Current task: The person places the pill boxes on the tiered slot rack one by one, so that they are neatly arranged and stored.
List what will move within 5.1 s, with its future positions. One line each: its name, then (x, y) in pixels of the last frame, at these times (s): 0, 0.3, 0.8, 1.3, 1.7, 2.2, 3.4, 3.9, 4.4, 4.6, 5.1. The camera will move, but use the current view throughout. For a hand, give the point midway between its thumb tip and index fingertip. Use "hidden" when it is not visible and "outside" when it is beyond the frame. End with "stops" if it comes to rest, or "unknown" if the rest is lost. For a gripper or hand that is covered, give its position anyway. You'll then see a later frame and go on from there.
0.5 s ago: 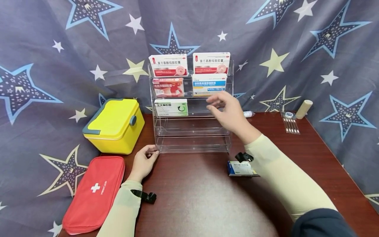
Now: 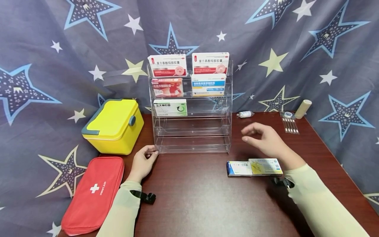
white and yellow pill box: (265, 167) (265, 167) (266, 167) (269, 165) (269, 158) (257, 128) (204, 104) (203, 108) stops
right hand: (239, 135) (256, 153) (269, 165) (272, 163) (275, 154) (267, 128) (212, 101) (213, 102) (222, 105) (226, 116) (239, 155)

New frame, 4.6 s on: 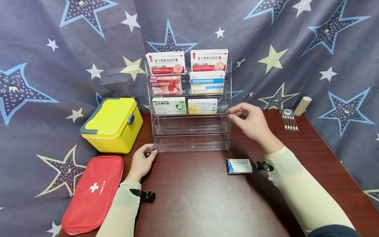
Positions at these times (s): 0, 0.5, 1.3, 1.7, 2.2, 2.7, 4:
small white and blue pill box: (239, 167) (239, 167) (240, 170) (237, 161) (224, 132) (194, 120) (167, 127)
right hand: (225, 114) (238, 153) (243, 166) (242, 157) (229, 130) (198, 118) (173, 125)

